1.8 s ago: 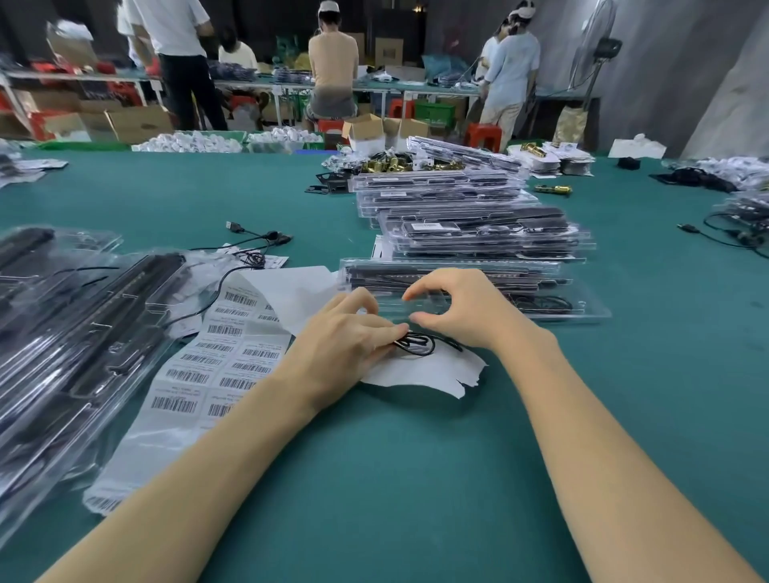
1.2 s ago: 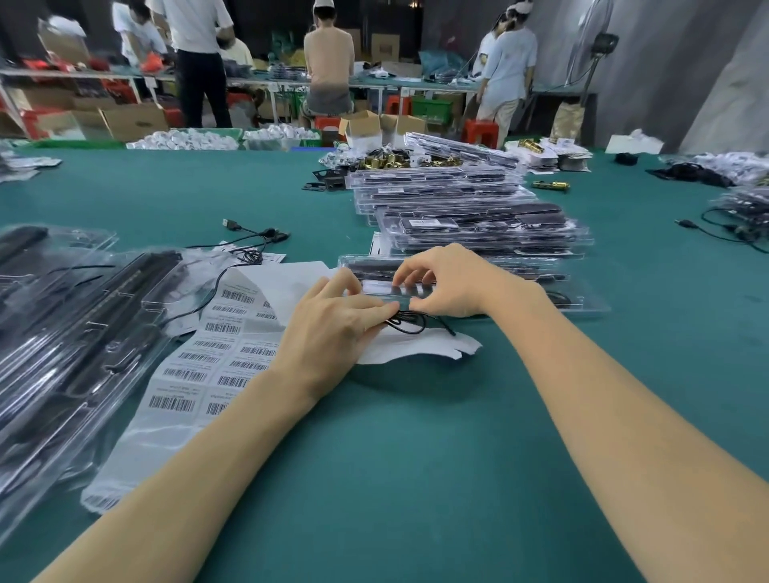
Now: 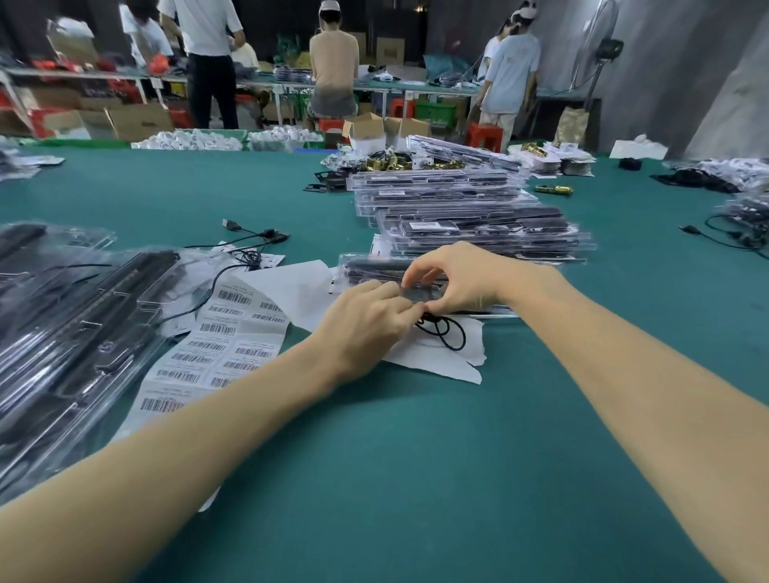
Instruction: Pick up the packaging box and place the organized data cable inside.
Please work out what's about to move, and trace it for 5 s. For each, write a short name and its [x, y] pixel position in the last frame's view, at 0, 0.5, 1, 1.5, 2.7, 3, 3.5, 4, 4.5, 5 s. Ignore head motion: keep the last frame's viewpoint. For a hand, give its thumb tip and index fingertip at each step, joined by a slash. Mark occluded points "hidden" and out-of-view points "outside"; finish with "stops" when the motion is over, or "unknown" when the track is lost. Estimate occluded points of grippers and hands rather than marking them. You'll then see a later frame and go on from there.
coiled black data cable: [437, 327] [427, 314] [424, 303] [419, 308] [386, 301] [394, 301] [388, 301] [390, 304] [397, 304] [399, 304]
left hand: [392, 314]/[406, 316] [383, 302]/[397, 305] [400, 287]/[413, 285] [376, 310]/[406, 298] [374, 315]/[389, 312] [381, 295]/[383, 312] [373, 288]/[381, 284] [372, 290]/[388, 282] [382, 297]/[381, 299] [381, 294]/[382, 302]
right hand: [425, 307]/[404, 288] [428, 289]/[401, 277] [428, 287]/[401, 277] [431, 328]/[435, 313] [396, 295]/[386, 299] [398, 327]/[392, 302] [387, 334]/[401, 285] [384, 334]/[408, 286] [392, 325]/[410, 279] [405, 323]/[417, 293]

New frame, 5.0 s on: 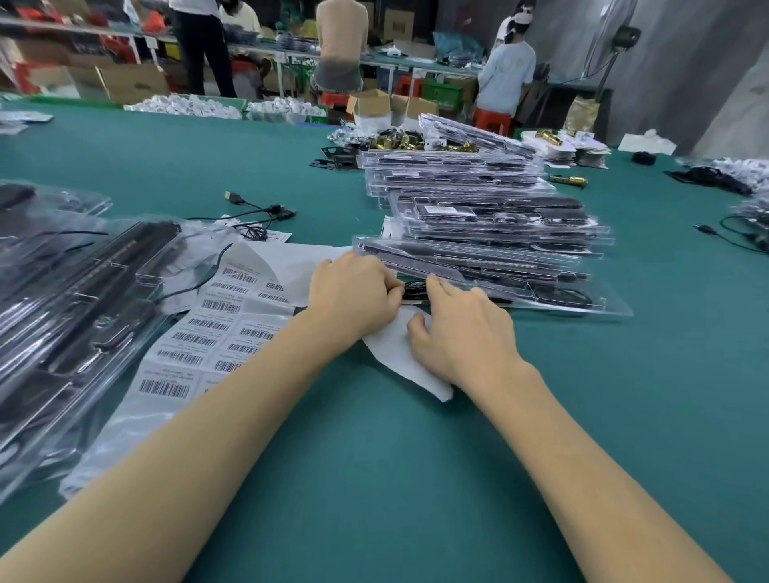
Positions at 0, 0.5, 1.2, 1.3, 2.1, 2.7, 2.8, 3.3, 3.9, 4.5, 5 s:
left hand: [394, 279]/[394, 288] [395, 278]/[396, 282] [422, 337]/[416, 276] [427, 335]/[417, 277] [436, 325]/[409, 309] [438, 328]/[417, 284] [437, 329]/[417, 280] [442, 325]/[413, 276] [434, 331]/[417, 275] [440, 328]/[410, 270] [448, 335]/[411, 275]
right hand: [420, 311]/[432, 280] [409, 313]/[432, 306] [425, 298]/[419, 280] [428, 300]/[418, 277] [447, 312]/[446, 254] [443, 314]/[432, 277] [442, 316]/[431, 280] [446, 312]/[439, 269] [438, 314]/[417, 262] [451, 313]/[458, 281] [462, 313]/[466, 270]

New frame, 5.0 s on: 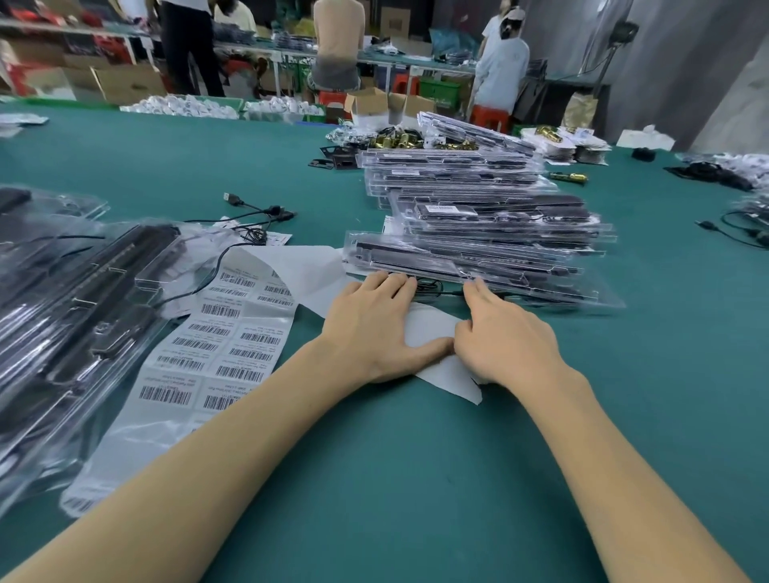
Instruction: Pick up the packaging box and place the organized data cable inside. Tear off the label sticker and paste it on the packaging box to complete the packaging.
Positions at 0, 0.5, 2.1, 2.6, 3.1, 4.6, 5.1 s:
small white printed label card: hidden hidden hidden hidden [289, 155] [397, 284] [397, 272]
left hand: [452, 336]/[413, 276] [444, 332]/[411, 283] [402, 324]/[395, 318] unknown
right hand: [466, 313]/[468, 269] [450, 324]/[434, 275] [302, 230]/[292, 238] [271, 238]/[284, 236] [325, 163]/[319, 161] [425, 295]/[415, 288] [420, 277]/[416, 281]

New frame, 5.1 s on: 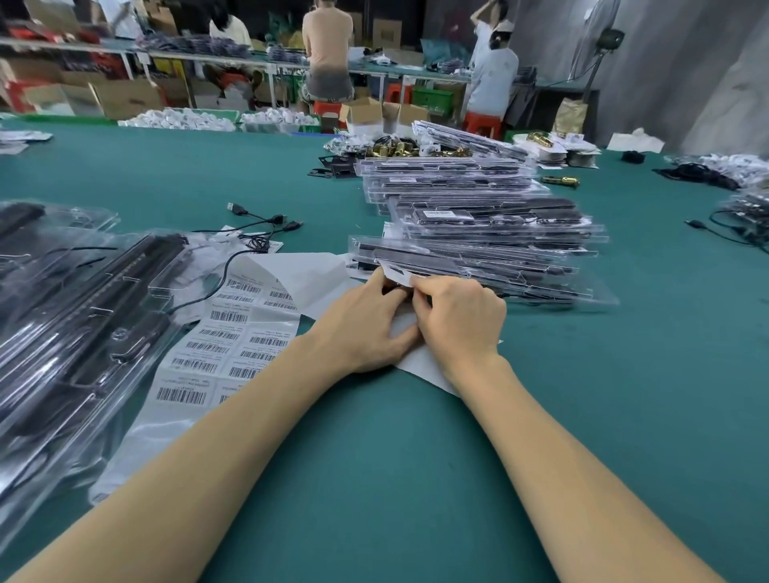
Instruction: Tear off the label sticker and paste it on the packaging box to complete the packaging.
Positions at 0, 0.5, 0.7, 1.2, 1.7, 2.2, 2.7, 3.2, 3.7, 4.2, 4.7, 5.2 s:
small white printed label card: [399, 275] [402, 278] [408, 277] [411, 276] [413, 283] [424, 282] [425, 287] [427, 288] [429, 289] [421, 288] [413, 284] [412, 280]
left hand: [423, 320]/[414, 296] [405, 325]/[417, 299] [404, 327]/[407, 307] [400, 324]/[410, 303] [400, 317]/[399, 302] [398, 285]/[418, 264] [398, 285]/[414, 273] [402, 288]/[421, 276] [409, 287]/[435, 277] [384, 296]/[393, 296] [366, 287]/[363, 274] [383, 282]/[365, 277]
right hand: [421, 279]/[417, 283] [410, 291]/[403, 277] [406, 297]/[409, 273] [400, 299]/[399, 270] [405, 301]/[398, 277] [404, 313]/[402, 284] [404, 311]/[405, 288] [404, 314]/[400, 292] [408, 311]/[406, 306] [403, 310]/[399, 280] [405, 308]/[400, 277] [402, 309]/[399, 273]

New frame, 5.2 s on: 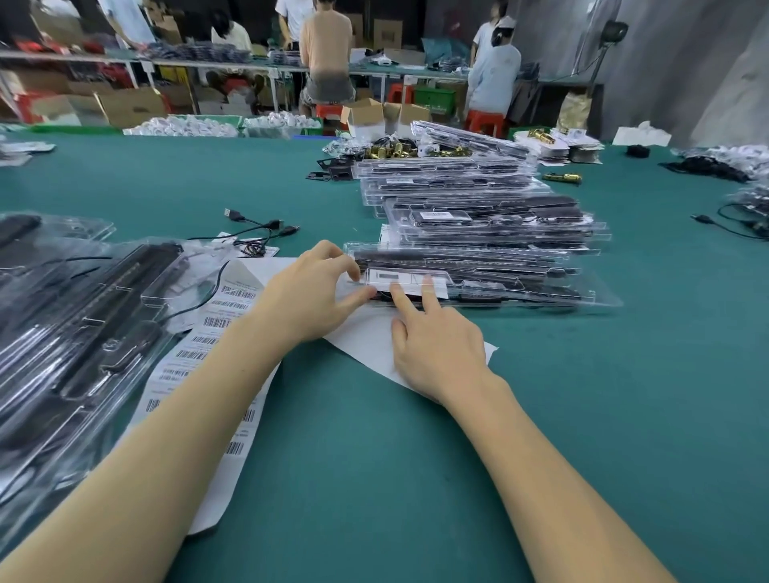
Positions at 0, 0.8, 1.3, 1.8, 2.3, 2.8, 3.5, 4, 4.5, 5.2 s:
clear plastic blister package with black parts: [481, 276] [481, 277] [482, 278] [481, 278] [481, 278] [480, 278] [480, 277] [478, 277] [483, 277] [481, 256]
left hand: [376, 287]/[359, 282] [380, 280]/[378, 270] [375, 279]/[377, 269] [375, 278]/[379, 273] [381, 288]/[379, 278] [376, 297]/[360, 285] [379, 308]/[361, 296] [355, 288]/[350, 299] [348, 289]/[352, 283] [350, 285]/[355, 273]
right hand: [397, 313]/[394, 277] [396, 315]/[394, 274] [399, 316]/[393, 272] [396, 305]/[407, 300] [392, 318]/[408, 288] [400, 326]/[405, 294] [429, 302]/[429, 291] [424, 302]/[429, 292] [448, 294]/[449, 291] [487, 276]/[474, 286]

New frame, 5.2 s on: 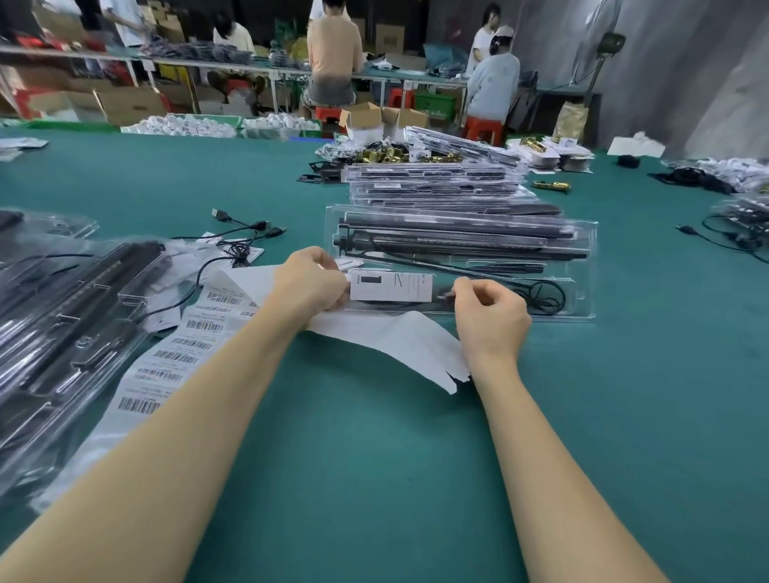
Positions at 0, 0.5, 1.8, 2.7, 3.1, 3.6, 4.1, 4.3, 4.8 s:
clear plastic blister package with black parts: [461, 262] [439, 256] [470, 228] [469, 237] [469, 251] [469, 250] [476, 235] [477, 234] [444, 261]
small white printed label card: [390, 286] [373, 281] [368, 276] [373, 276] [379, 280] [359, 276] [371, 264] [371, 264] [365, 268]
left hand: [331, 288]/[336, 276] [319, 280]/[316, 275] [314, 289]/[319, 282] [318, 292]/[320, 285] [327, 293]/[327, 286] [323, 302]/[330, 289] [304, 269]/[313, 258] [309, 271]/[314, 260] [317, 265]/[313, 255]
right hand: [464, 281]/[452, 291] [483, 275]/[484, 290] [445, 260]/[440, 258] [449, 263]/[448, 263] [454, 272]/[460, 273] [456, 273]/[464, 273] [452, 260]/[451, 257] [455, 259]/[449, 257] [434, 280]/[433, 274]

